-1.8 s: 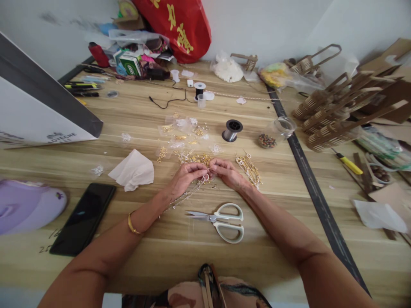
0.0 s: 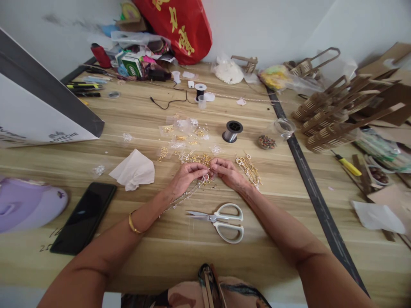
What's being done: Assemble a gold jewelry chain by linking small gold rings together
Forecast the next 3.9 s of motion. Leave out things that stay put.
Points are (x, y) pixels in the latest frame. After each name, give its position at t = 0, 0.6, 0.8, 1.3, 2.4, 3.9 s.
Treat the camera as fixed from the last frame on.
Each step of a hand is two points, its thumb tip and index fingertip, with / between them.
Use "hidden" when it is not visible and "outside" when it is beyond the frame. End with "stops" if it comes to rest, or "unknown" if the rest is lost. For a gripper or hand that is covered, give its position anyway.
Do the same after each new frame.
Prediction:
right hand: (213, 167)/(212, 170) (212, 168)/(212, 171) (213, 168)/(212, 171) (212, 169)/(211, 171) (208, 170)/(203, 167) (213, 166)/(212, 169)

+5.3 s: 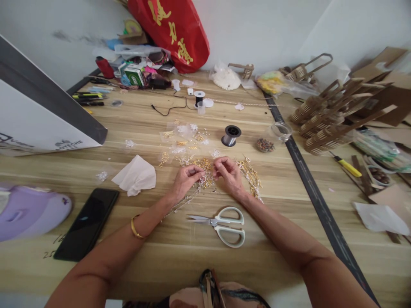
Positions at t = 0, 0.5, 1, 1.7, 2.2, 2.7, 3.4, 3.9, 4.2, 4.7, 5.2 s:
right hand: (218, 164)/(217, 166) (216, 166)/(215, 167) (214, 169)/(210, 165) (211, 173)/(209, 174) (210, 178)/(208, 176) (209, 181)/(206, 180) (209, 179)/(208, 177) stops

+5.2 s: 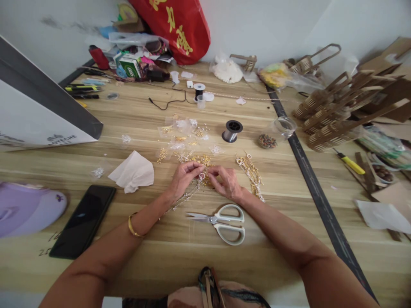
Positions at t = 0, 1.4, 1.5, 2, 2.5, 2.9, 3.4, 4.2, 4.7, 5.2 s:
right hand: (210, 176)/(208, 174) (210, 175)/(208, 173) (210, 175)/(208, 172) (210, 173)/(210, 171) (210, 173)/(209, 170) (209, 173)/(207, 168) (209, 173)/(205, 167) (209, 174)/(206, 171) (209, 175)/(207, 174) (209, 176)/(210, 180)

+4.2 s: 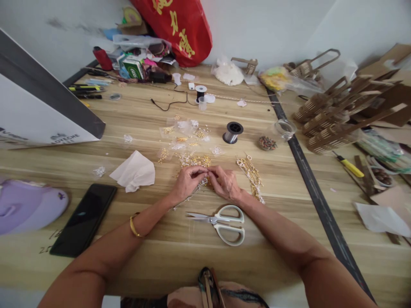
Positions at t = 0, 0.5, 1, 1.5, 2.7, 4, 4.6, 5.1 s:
right hand: (210, 175)/(207, 171) (210, 175)/(208, 174) (210, 177)/(210, 180) (210, 175)/(208, 175) (209, 171)/(205, 169) (211, 171)/(210, 170) (224, 161)/(221, 163) (225, 157)/(223, 162)

